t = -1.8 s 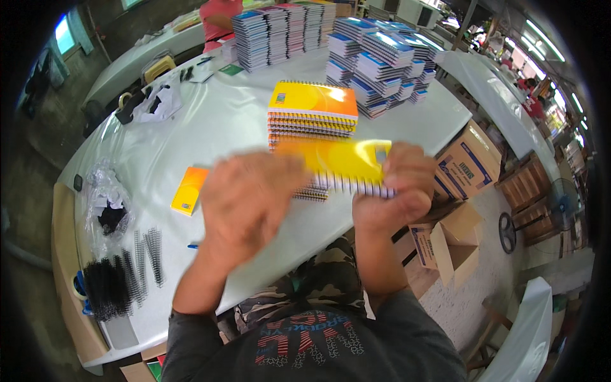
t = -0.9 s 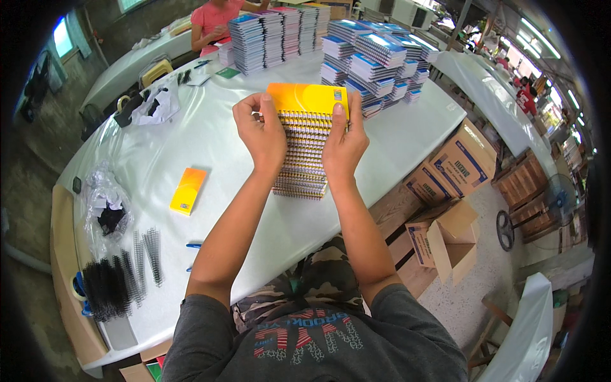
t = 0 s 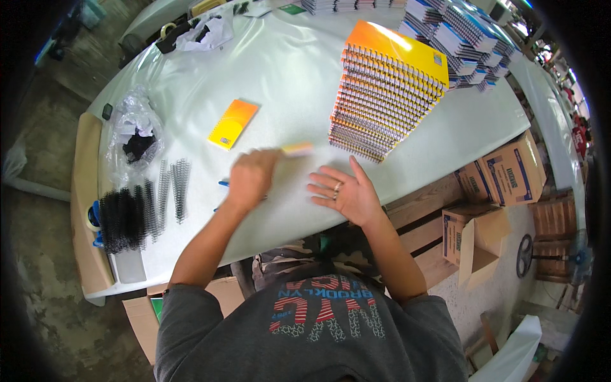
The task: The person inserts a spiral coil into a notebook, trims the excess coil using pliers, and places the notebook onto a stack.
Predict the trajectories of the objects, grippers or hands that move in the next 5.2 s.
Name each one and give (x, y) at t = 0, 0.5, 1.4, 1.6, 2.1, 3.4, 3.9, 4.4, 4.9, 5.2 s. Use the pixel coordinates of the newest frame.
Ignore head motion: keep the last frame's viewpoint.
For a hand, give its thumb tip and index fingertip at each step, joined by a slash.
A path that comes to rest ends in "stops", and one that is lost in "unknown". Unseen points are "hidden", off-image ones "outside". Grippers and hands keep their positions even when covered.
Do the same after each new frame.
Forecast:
yellow-orange spiral notebook: (288, 151) (285, 188) (289, 180) (291, 178) (291, 179) (292, 185) (285, 209) (291, 223) (283, 231) (291, 227)
black spiral coil: hidden hidden (152, 196) (192, 170) (247, 178) (255, 180) (238, 191) (252, 207) (241, 208) (239, 207)
left hand: (268, 163)/(274, 157) (182, 181)/(174, 182) (155, 181)/(152, 184) (197, 168)/(202, 161) (246, 172)/(247, 187) (255, 193)/(259, 178) (265, 202)/(212, 164) (297, 260)/(273, 218) (286, 225)/(233, 184) (280, 223)/(259, 194)
right hand: (347, 161)/(326, 163) (309, 186)/(302, 175) (303, 185)/(294, 171) (305, 184)/(296, 169) (306, 185)/(296, 171) (302, 189)/(292, 178) (297, 216)/(285, 199) (302, 230)/(286, 213) (293, 236)/(279, 223) (290, 231)/(282, 218)

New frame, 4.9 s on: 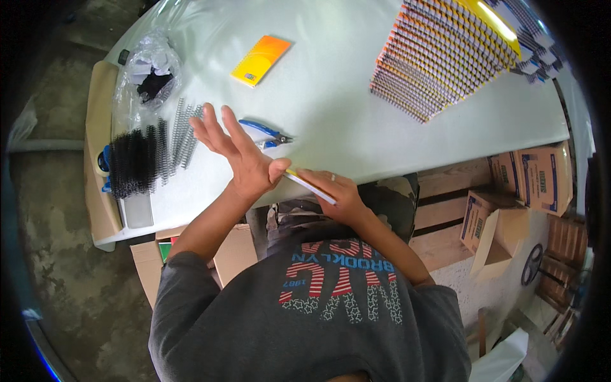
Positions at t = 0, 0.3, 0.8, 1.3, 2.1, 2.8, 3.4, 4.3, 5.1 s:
yellow-orange spiral notebook: (307, 185) (315, 180) (309, 187) (314, 183) (329, 175) (329, 190) (330, 179) (350, 158) (353, 159)
blue-handled pliers: (266, 137) (266, 137) (266, 137) (266, 137) (266, 137) (266, 137) (266, 137) (271, 155) (309, 158)
black spiral coil: (260, 153) (257, 151) (264, 155) (268, 152) (344, 136) (335, 170) (329, 159) (336, 152) (340, 158)
left hand: (309, 177)/(252, 125) (304, 174)/(283, 139) (310, 169)/(260, 117) (313, 233)/(306, 181) (340, 204)/(316, 142) (315, 173)/(320, 164) (294, 174)/(287, 173) (279, 165)/(263, 153) (300, 142)/(323, 163)
right hand: (316, 191)/(302, 174) (314, 184)/(306, 168) (310, 189)/(294, 171) (311, 190)/(302, 165) (312, 196)/(336, 142) (329, 176)/(334, 168) (342, 153)/(354, 134) (306, 117)/(325, 137) (309, 115)/(321, 130)

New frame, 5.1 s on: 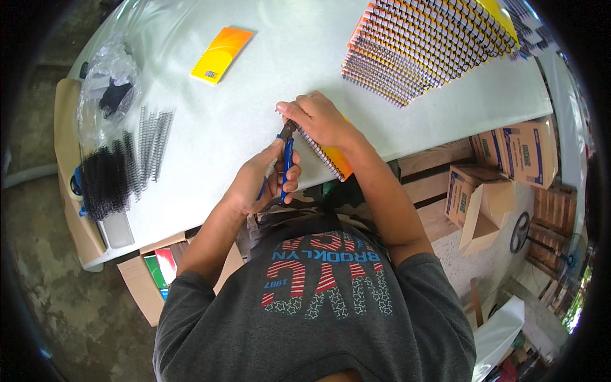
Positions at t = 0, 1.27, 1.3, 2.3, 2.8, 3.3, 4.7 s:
yellow-orange spiral notebook: (330, 149) (334, 149) (334, 149) (333, 146) (342, 147) hidden outside
blue-handled pliers: (283, 158) (282, 157) (282, 156) (232, 135) stops
black spiral coil: (316, 149) (322, 146) (322, 146) (322, 146) (326, 141) hidden outside
left hand: (272, 138)/(299, 158) (270, 136)/(302, 160) (271, 136)/(303, 161) (299, 115)/(292, 101) (201, 84)/(187, 70) (531, 96)/(506, 9) (234, 38)/(215, 30)
right hand: (280, 107)/(294, 120) (285, 100)/(286, 117) (285, 98)/(286, 116) (296, 97)/(293, 120) (303, 96)/(315, 113) unknown

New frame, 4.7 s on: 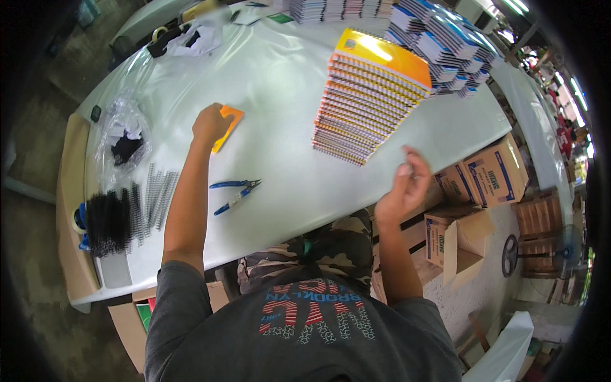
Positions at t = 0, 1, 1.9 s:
yellow-orange unbound notebook: (226, 127) (310, 198) (277, 188)
left hand: (233, 115)/(218, 106) (273, 183)/(278, 161) (177, 186)/(177, 185)
right hand: (403, 166)/(410, 156) (331, 204)/(325, 195) (289, 190)/(279, 178)

